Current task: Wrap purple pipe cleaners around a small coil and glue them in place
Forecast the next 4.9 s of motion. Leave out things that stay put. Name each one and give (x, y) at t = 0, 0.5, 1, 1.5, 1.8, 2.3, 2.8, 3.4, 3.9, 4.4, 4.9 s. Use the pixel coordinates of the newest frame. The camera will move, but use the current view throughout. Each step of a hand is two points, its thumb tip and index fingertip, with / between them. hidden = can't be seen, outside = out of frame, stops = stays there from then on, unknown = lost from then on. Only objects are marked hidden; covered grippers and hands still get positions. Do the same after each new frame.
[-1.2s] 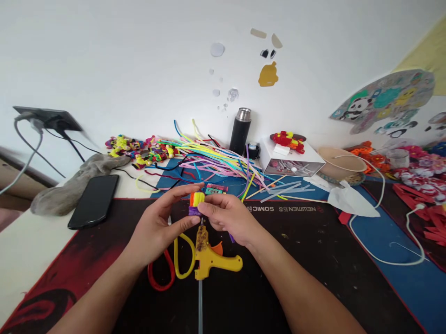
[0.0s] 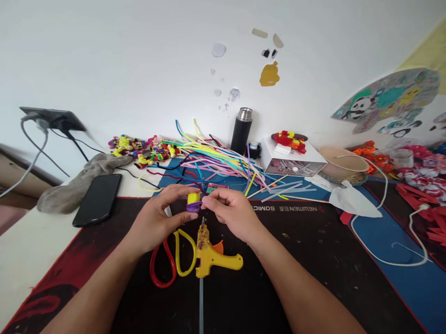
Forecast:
left hand: (200, 213)/(200, 192) (198, 212)/(197, 191) (196, 215)/(196, 192) (196, 216)/(193, 191) (195, 218)/(197, 192) (202, 219)/(204, 189) (202, 216)/(201, 195) (201, 212)/(198, 192) (198, 213)/(195, 191) (199, 217)/(196, 192) (196, 221)/(196, 196)
right hand: (199, 197)/(204, 208) (198, 198)/(204, 209) (197, 199)/(203, 209) (196, 202)/(203, 213) (195, 203)/(196, 212) (196, 201)/(201, 214) (192, 203)/(199, 216) (201, 196)/(203, 209) (201, 195)/(202, 208) (199, 200)/(201, 211) (195, 206)/(196, 219)

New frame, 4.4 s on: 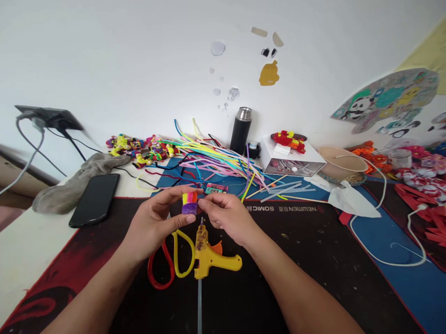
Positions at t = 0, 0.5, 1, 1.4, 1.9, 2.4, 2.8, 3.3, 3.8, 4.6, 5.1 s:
left hand: (198, 218)/(195, 193) (194, 222)/(194, 196) (198, 218)/(195, 196) (203, 216)/(203, 192) (196, 208)/(196, 188) (195, 206)/(195, 188) (197, 206)/(195, 188) (195, 204)/(194, 187) (197, 207)/(194, 188) (195, 212)/(191, 189) (194, 213)/(194, 192)
right hand: (197, 200)/(200, 211) (194, 207)/(194, 219) (195, 202)/(198, 217) (194, 203)/(198, 216) (197, 199)/(201, 211) (198, 196)/(202, 210) (199, 197)/(202, 211) (198, 199)/(201, 213) (198, 198)/(202, 212) (196, 198)/(199, 211) (195, 200)/(196, 215)

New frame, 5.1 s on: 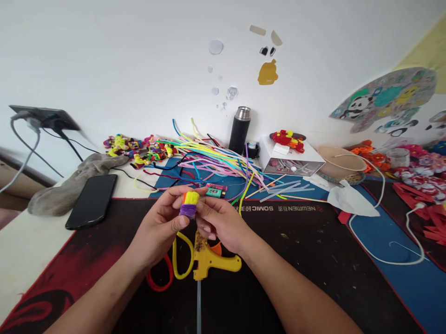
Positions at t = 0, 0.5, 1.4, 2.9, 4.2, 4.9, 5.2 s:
small multicolored coil with purple pipe cleaner: (190, 204) (192, 204) (194, 206) (197, 200) (189, 201) (181, 194) (178, 192)
left hand: (193, 214)/(192, 192) (194, 214)/(195, 195) (196, 216)/(199, 196) (198, 210)/(194, 199) (197, 202)/(189, 203) (187, 191)/(183, 195) (184, 189)/(181, 192)
right hand: (193, 201)/(194, 216) (198, 199)/(197, 217) (194, 204)/(194, 214) (197, 194)/(204, 214) (200, 197)/(196, 195) (201, 195)/(197, 202) (189, 222)/(196, 223)

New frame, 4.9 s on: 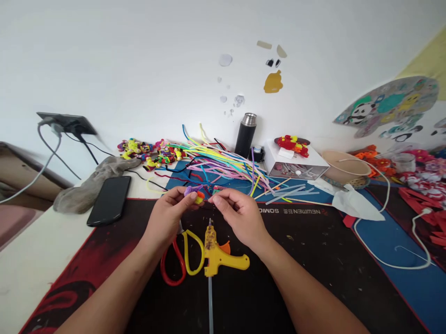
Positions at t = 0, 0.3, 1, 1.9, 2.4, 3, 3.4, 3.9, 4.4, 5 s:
small multicolored coil with purple pipe cleaner: (194, 195) (191, 193) (187, 192) (186, 189) (194, 194) stops
yellow hot glue gun: (216, 256) (216, 256) (214, 256) (230, 196) (227, 205) stops
left hand: (201, 192)/(196, 196) (197, 191)/(193, 193) (191, 188)/(187, 192) (192, 185)/(189, 191) (202, 193)/(196, 195) (204, 195)/(197, 195) stops
right hand: (213, 196)/(209, 202) (202, 221)/(209, 222) (223, 270)/(219, 258) (221, 196)/(216, 205) (218, 212)/(217, 222) (218, 211)/(215, 219) (218, 210)/(216, 220) (220, 210)/(215, 214) (221, 210)/(216, 215) (219, 211)/(213, 211)

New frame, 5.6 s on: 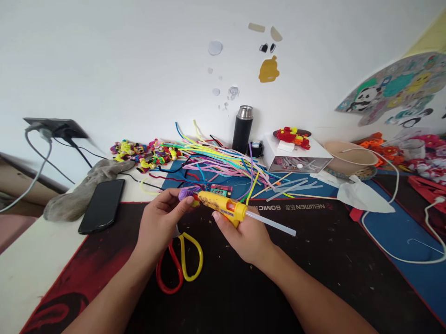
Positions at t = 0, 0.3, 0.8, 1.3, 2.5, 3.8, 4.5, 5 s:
right hand: (214, 212)/(210, 214) (215, 212)/(210, 213) (215, 211)/(209, 211) (216, 210)/(210, 210) (217, 210)/(210, 209) (218, 209)/(212, 209) stops

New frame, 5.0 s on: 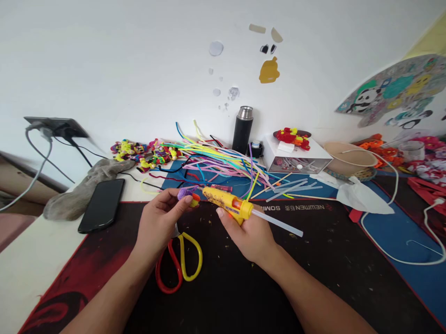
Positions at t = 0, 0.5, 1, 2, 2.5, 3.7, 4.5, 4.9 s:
small multicolored coil with purple pipe cleaner: (188, 197) (188, 197) (187, 196) (164, 184) (161, 183) (191, 198) stops
yellow hot glue gun: (229, 203) (228, 203) (227, 203) (226, 202) (208, 226) (197, 240) stops
left hand: (195, 195)/(189, 198) (194, 194)/(189, 198) (193, 195)/(189, 197) (166, 182)/(164, 185) (164, 176)/(162, 185) (195, 195)/(192, 200) stops
right hand: (217, 209)/(211, 206) (218, 208)/(213, 206) (217, 210)/(211, 208) (216, 209)/(215, 215) (202, 236)/(212, 230) (205, 198)/(202, 184) (201, 204)/(195, 192) (198, 209)/(192, 193)

